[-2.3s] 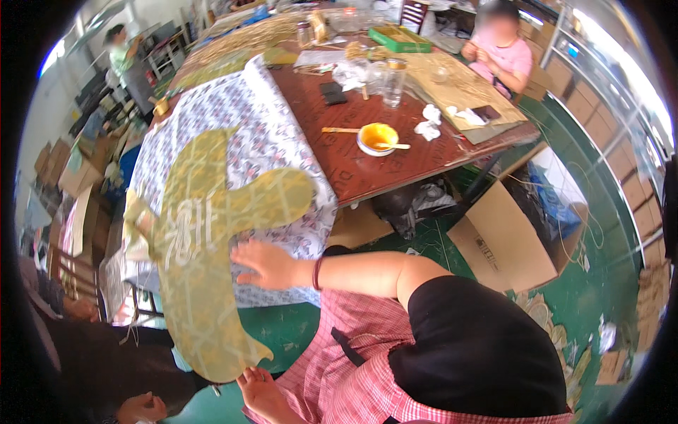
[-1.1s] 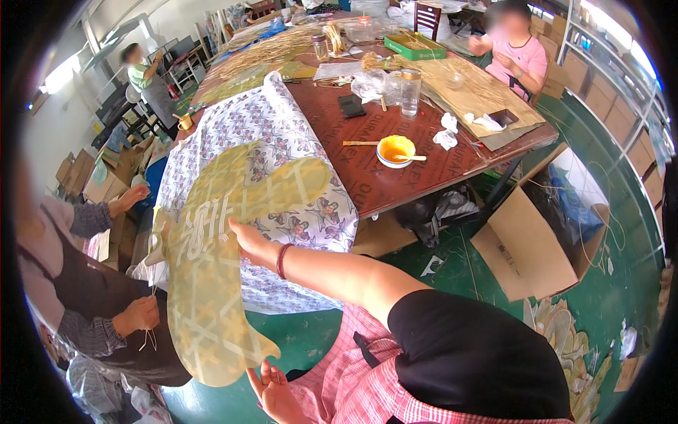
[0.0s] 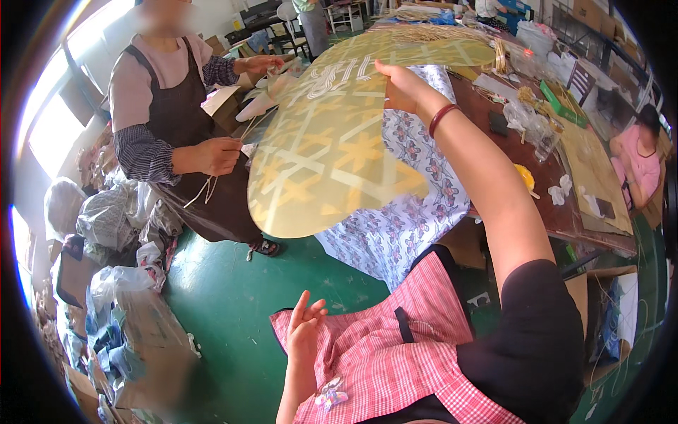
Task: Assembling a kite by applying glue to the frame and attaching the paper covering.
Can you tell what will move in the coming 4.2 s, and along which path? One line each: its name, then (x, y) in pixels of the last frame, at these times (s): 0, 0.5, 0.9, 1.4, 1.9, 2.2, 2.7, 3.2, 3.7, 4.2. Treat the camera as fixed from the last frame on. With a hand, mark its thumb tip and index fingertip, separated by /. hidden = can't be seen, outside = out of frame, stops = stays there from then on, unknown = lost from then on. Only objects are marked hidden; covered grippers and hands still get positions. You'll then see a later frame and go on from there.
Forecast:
olive-green swallow kite with bamboo frame: (341, 83) (319, 100) (354, 149) (354, 149) (354, 149) (350, 150) (335, 148) (352, 142) (349, 148) (350, 162)
left hand: (312, 322)/(305, 294) (315, 322)/(311, 295) (352, 294)/(351, 281) (366, 256)/(395, 260) (363, 277)/(393, 280) (370, 293)/(383, 286) (379, 306)/(390, 294) (383, 311)/(394, 302) (380, 306)/(391, 298) (382, 307)/(387, 299)
right hand: (375, 61)/(362, 73) (425, 120)/(401, 126) (417, 251)/(404, 259) (416, 261)/(392, 269) (393, 250)/(392, 236) (335, 212)/(320, 184) (339, 165)/(336, 159) (388, 131)/(392, 135) (374, 182)/(378, 176) (393, 276)/(384, 269)

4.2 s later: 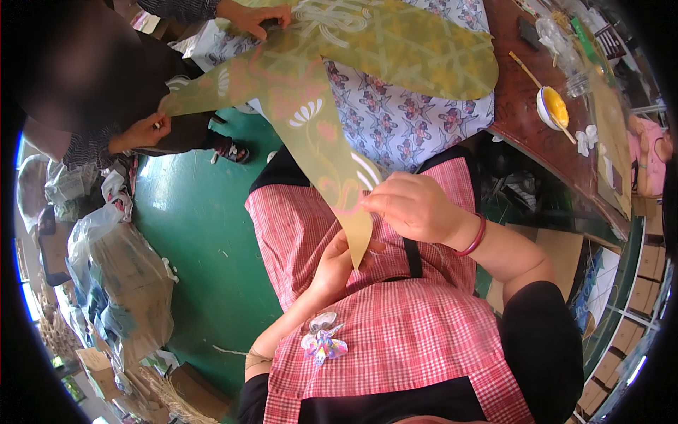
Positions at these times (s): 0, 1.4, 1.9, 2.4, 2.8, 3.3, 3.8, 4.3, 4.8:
olive-green swallow kite with bamboo frame: (323, 32) (312, 44) (306, 67) (303, 122) (297, 106) (303, 57) (302, 60) (300, 71) (299, 76)
left hand: (364, 242)/(370, 230) (324, 176)/(314, 156) (341, 222)/(331, 193) (348, 242)/(354, 239) (351, 249)/(357, 240) (356, 254)/(358, 247) (354, 254)/(356, 247) stops
right hand: (383, 211)/(371, 203) (377, 223)/(383, 220) (365, 244)/(365, 226) (380, 258)/(369, 251) (372, 263)/(364, 257) (381, 235)/(393, 216) (378, 185)/(386, 182) (379, 188)/(385, 188) (387, 197)/(390, 198)

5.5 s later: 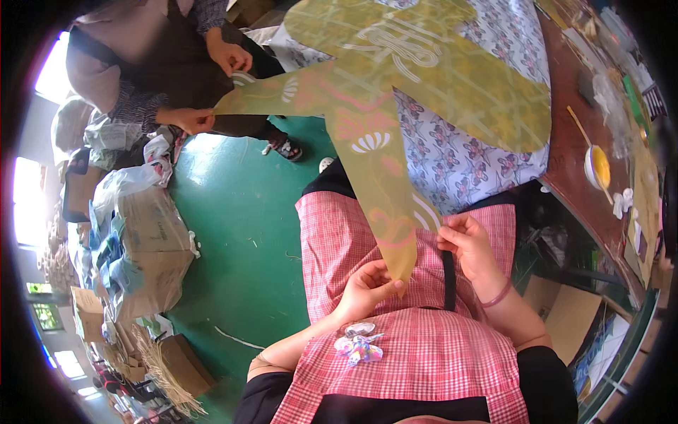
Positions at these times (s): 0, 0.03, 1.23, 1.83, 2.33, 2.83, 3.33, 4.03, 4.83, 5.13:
olive-green swallow kite with bamboo frame: (381, 58) (381, 57) (370, 91) (360, 117) (377, 75) (386, 50) (391, 43) (429, 42) (436, 53) (441, 52)
left hand: (397, 283)/(397, 262) (397, 283)/(397, 262) (388, 286)/(386, 263) (389, 290)/(386, 262) (389, 291)/(388, 262) (387, 289)/(386, 263) (389, 280)/(388, 255) (397, 279)/(401, 254) (408, 280)/(412, 256) (394, 277)/(397, 255)
right hand: (444, 228)/(450, 223) (445, 228)/(450, 223) (442, 230)/(445, 224) (443, 229)/(447, 222) (441, 231)/(445, 223) (438, 231)/(442, 225) (439, 221)/(444, 214) (505, 23)/(503, 20) (427, 76)/(436, 62) (536, 128)/(540, 125)

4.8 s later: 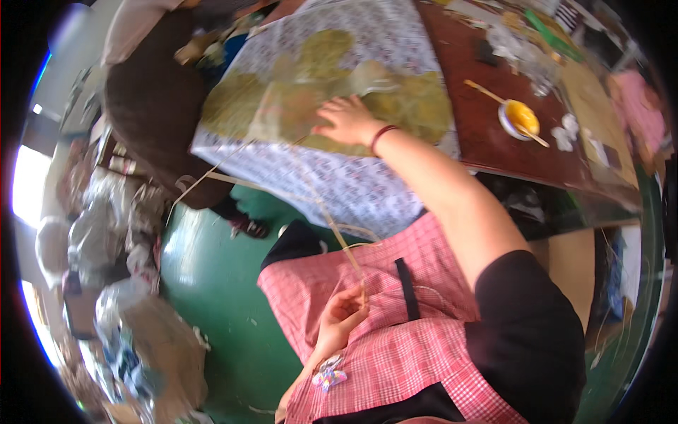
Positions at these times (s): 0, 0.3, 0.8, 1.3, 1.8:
olive-green swallow kite with bamboo frame: (307, 111) (312, 108) (321, 102) (318, 102) (314, 106)
flat wooden glue stick: (534, 137) (534, 137) (516, 113) (515, 120) (532, 103)
left hand: (365, 312)/(360, 291) (351, 315)/(347, 295) stops
right hand: (315, 132)/(322, 113) (415, 129)/(417, 124) (522, 111)/(524, 110) (517, 117)/(517, 118) (539, 95)/(538, 100)

